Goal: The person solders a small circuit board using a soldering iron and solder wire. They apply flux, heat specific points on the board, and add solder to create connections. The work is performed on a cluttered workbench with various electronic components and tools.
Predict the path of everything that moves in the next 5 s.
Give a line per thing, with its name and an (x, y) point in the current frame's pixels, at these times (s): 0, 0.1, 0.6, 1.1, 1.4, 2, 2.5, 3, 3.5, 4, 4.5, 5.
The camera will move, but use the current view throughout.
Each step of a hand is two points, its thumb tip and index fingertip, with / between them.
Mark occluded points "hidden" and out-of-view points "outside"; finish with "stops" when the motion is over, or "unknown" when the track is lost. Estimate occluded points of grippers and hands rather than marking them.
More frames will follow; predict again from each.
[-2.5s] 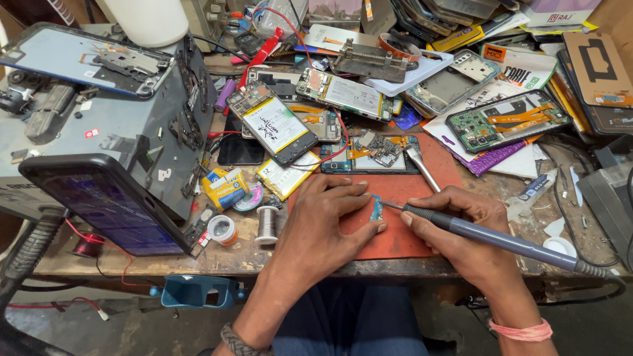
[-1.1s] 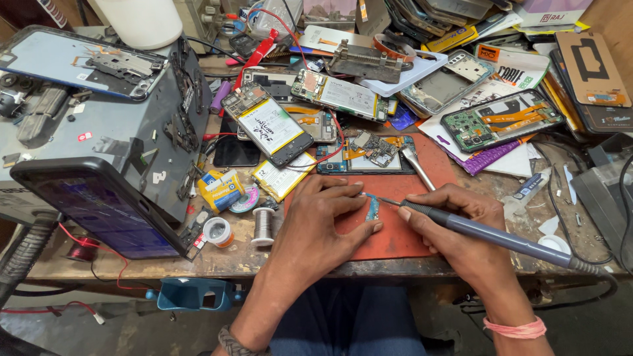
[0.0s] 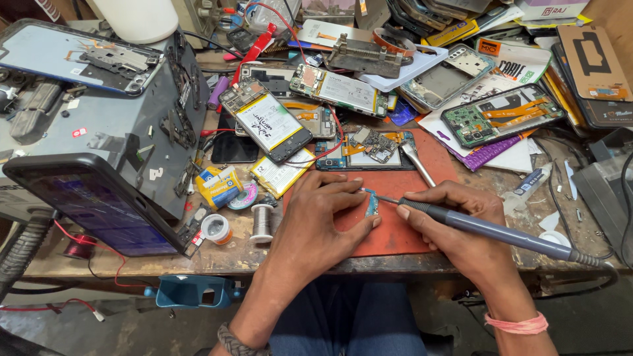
grey soldering iron: (485, 228) (485, 228) (487, 227) (487, 228) (485, 228) (559, 259) (552, 267) (513, 249) (468, 248) (469, 250) (480, 250) (478, 246)
flux syringe: (526, 184) (526, 184) (526, 184) (526, 184) (526, 184) (524, 187) (523, 189) (360, 160) (353, 165) (346, 146) (333, 144) (334, 146)
left hand: (372, 221)/(363, 195) (372, 220)/(363, 195) (373, 221)/(363, 195) (373, 220)/(364, 193) (373, 219)/(364, 193) (393, 218)/(378, 183) (494, 225)/(488, 211) (335, 109)/(349, 94) (370, 170)/(350, 107) (348, 138)/(318, 94) (336, 131)/(300, 91) (338, 134)/(305, 96)
right hand: (406, 211)/(408, 203) (406, 210)/(408, 201) (405, 210)/(407, 202) (406, 211)/(408, 203) (405, 209)/(406, 200) (552, 193)/(528, 181) (589, 242)/(559, 219) (485, 189)/(500, 158) (407, 201)/(430, 160) (412, 202)/(420, 175) (408, 213)/(410, 197) (407, 213)/(408, 198)

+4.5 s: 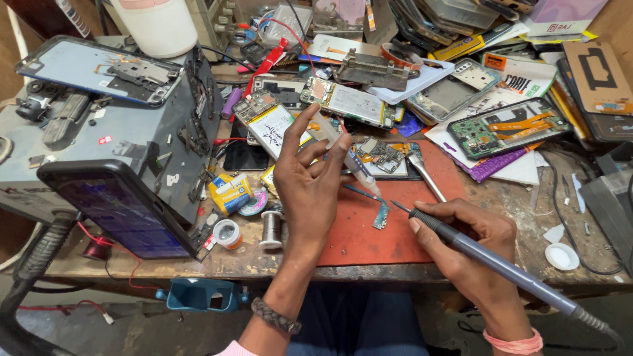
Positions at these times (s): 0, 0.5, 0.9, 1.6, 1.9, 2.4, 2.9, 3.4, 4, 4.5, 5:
flux syringe: (345, 153) (346, 155) (349, 156) (350, 157) (350, 156) (350, 157) (351, 157) (352, 158) (355, 160) (354, 159) (350, 165)
left hand: (348, 140)/(314, 102) (349, 143)/(319, 107) (351, 144)/(322, 108) (350, 144)/(322, 111) (349, 144)/(322, 112) (350, 145)/(324, 112) (352, 146)/(325, 114) (353, 148)/(325, 116) (357, 152)/(329, 116) (355, 151)/(326, 116) (351, 152)/(323, 118)

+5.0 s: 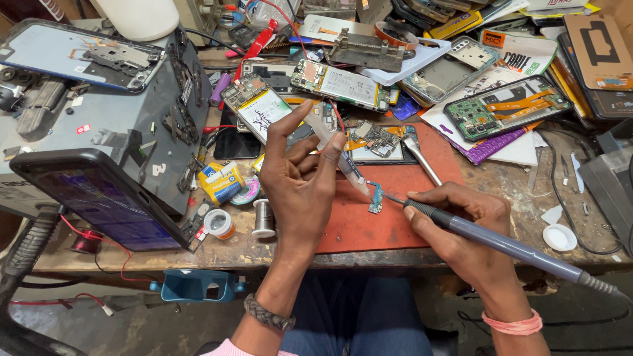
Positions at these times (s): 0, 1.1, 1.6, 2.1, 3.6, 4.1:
grey soldering iron: (492, 239) (490, 240) (490, 240) (488, 239) (488, 240) (554, 254)
flux syringe: (337, 151) (334, 154) (334, 156) (332, 155) (328, 158) (367, 143)
left hand: (339, 138)/(309, 102) (336, 141)/(304, 106) (334, 141)/(303, 107) (334, 142)/(304, 109) (332, 141)/(298, 109) (366, 126)/(326, 100)
right hand: (414, 209)/(414, 198) (411, 213)/(411, 200) (411, 213)/(411, 200) (411, 212)/(411, 200) (409, 213)/(410, 200) (533, 186)/(554, 172)

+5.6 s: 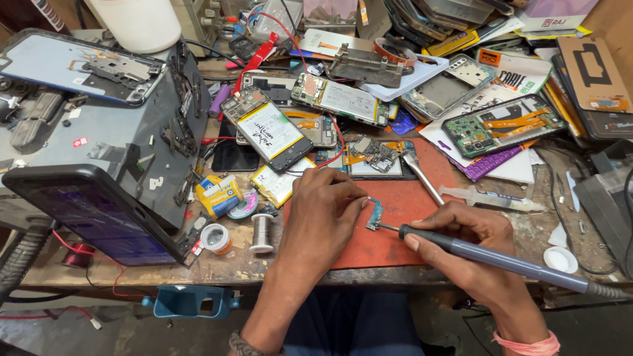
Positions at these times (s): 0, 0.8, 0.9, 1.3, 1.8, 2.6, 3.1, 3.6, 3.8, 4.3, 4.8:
left hand: (363, 202)/(362, 197) (355, 209)/(359, 188) (351, 200)/(352, 185) (354, 199)/(351, 191) (350, 204)/(353, 198) stops

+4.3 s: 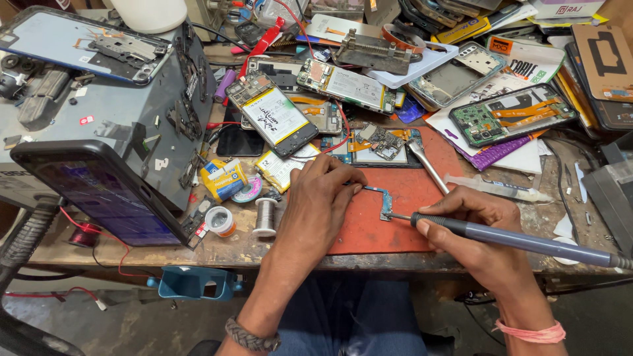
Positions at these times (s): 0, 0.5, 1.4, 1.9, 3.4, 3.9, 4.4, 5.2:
right hand: (424, 225)/(427, 218) (424, 222)/(428, 216) (424, 219)/(427, 214) (424, 221)/(427, 215) (423, 209)/(425, 201) (425, 211)/(427, 204) stops

